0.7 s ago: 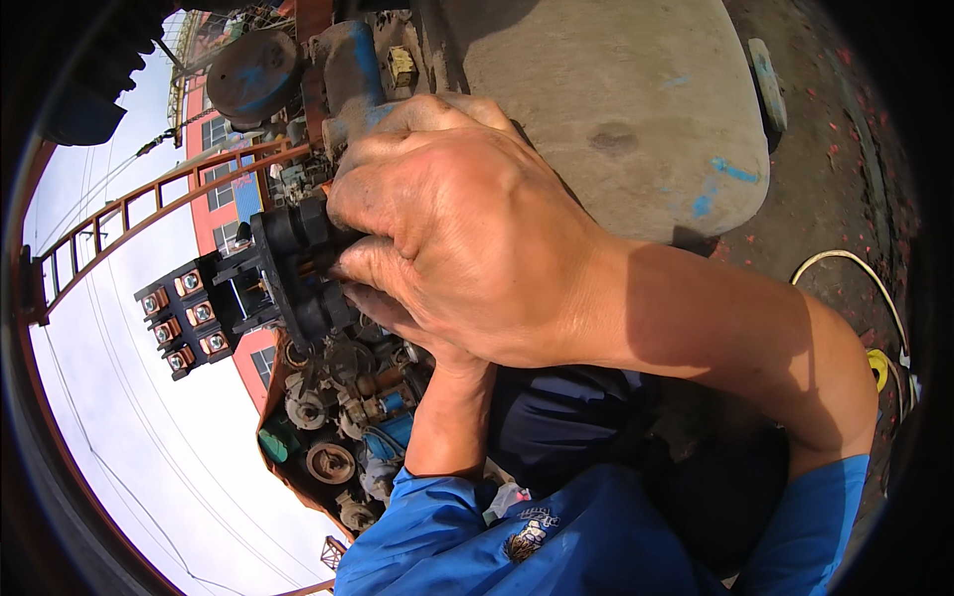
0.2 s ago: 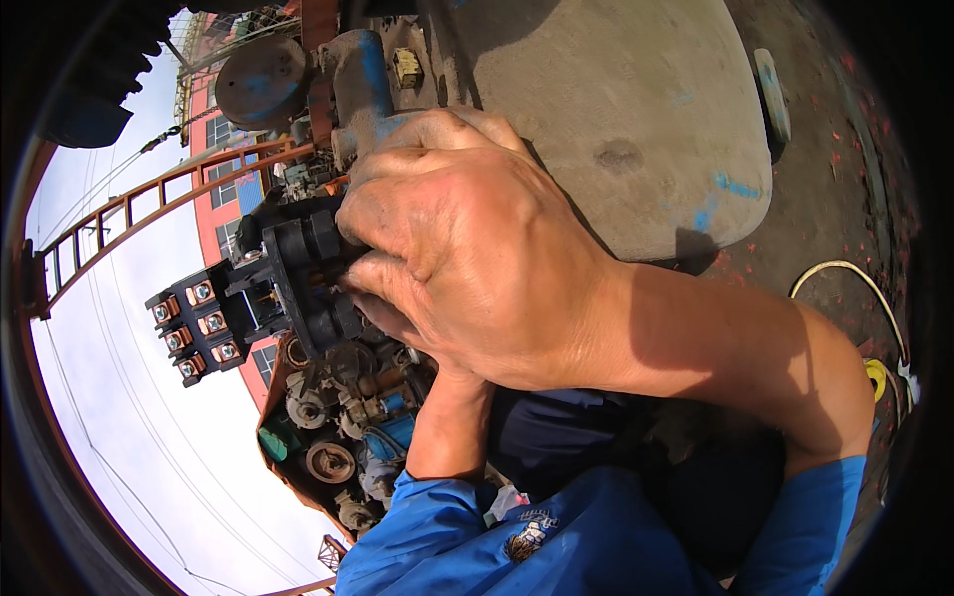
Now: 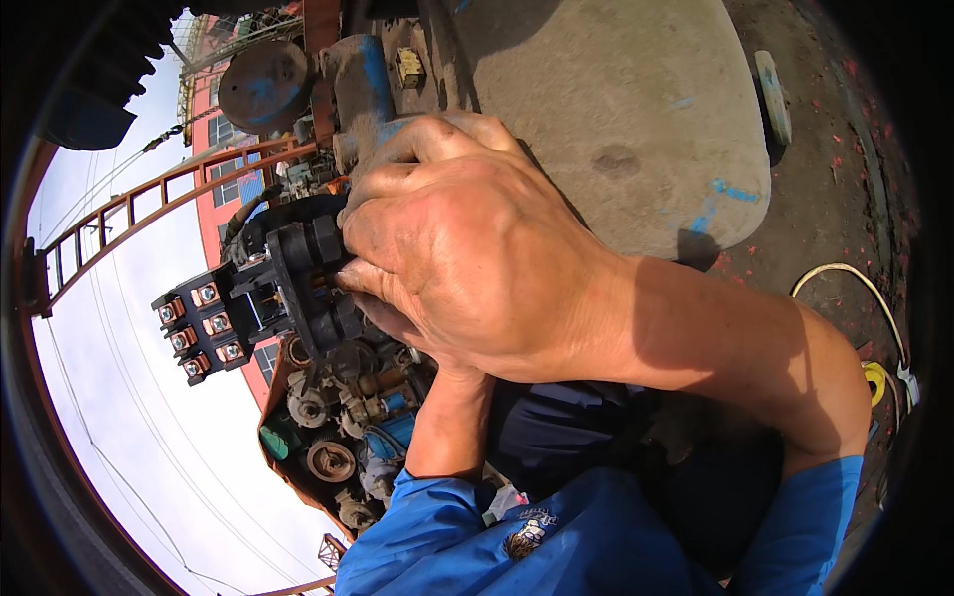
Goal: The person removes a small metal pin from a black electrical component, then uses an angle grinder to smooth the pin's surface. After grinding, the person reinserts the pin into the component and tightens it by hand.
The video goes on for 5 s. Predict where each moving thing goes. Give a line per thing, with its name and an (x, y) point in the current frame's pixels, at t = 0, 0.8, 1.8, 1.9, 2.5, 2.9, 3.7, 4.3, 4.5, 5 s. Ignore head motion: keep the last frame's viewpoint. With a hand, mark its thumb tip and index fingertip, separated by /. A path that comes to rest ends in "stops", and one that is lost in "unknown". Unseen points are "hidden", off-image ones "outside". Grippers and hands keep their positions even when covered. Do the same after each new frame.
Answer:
small brass pin with hex fitting: hidden hidden hidden hidden (338, 277) (349, 276) (344, 273) (344, 271) (346, 269) (392, 253)
right hand: (376, 264)/(383, 260) (359, 260)/(383, 250) (367, 254)/(381, 219) (377, 236)/(385, 206) (355, 268)/(361, 236) (368, 267)/(384, 231) (376, 252)/(395, 235) (369, 263)/(375, 237) (377, 262)/(384, 238) (427, 257)/(404, 221)

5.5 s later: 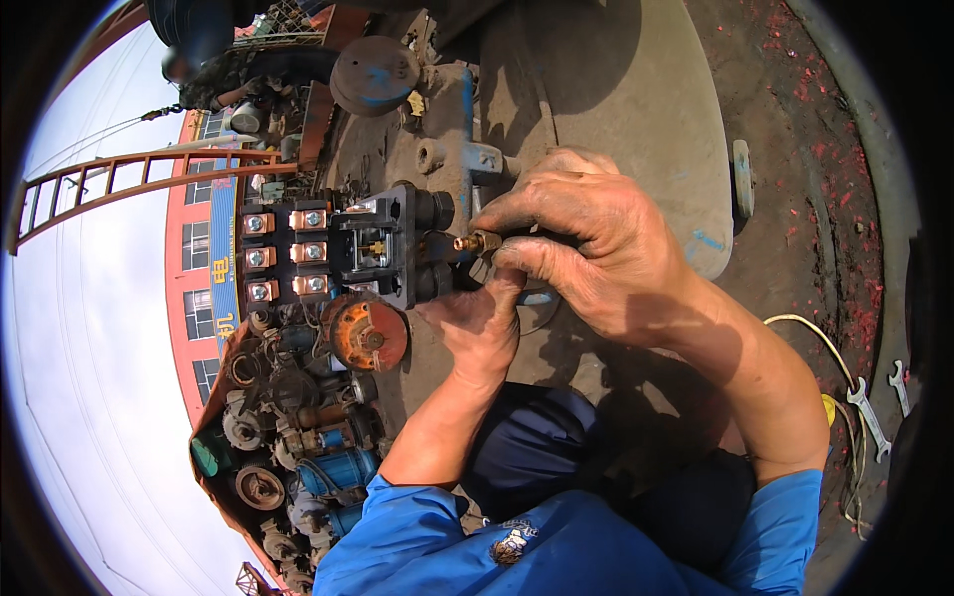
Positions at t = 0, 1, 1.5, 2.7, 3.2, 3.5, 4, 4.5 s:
small brass pin with hex fitting: (477, 241) (440, 248) (423, 252) hidden hidden hidden (415, 252) (456, 243)
left hand: (517, 267)/(465, 225) (489, 254)/(446, 230) (505, 274)/(429, 251) (495, 263)/(430, 237) (484, 262)/(423, 236) (488, 260)/(432, 234) (456, 268)/(428, 237) (487, 251)/(433, 224)
right hand: (507, 260)/(491, 226) (485, 269)/(491, 245) (475, 261)/(473, 258) (441, 248)/(451, 248) (440, 251)/(449, 253) (444, 247)/(453, 244) (437, 251)/(449, 238) (444, 245)/(455, 235)

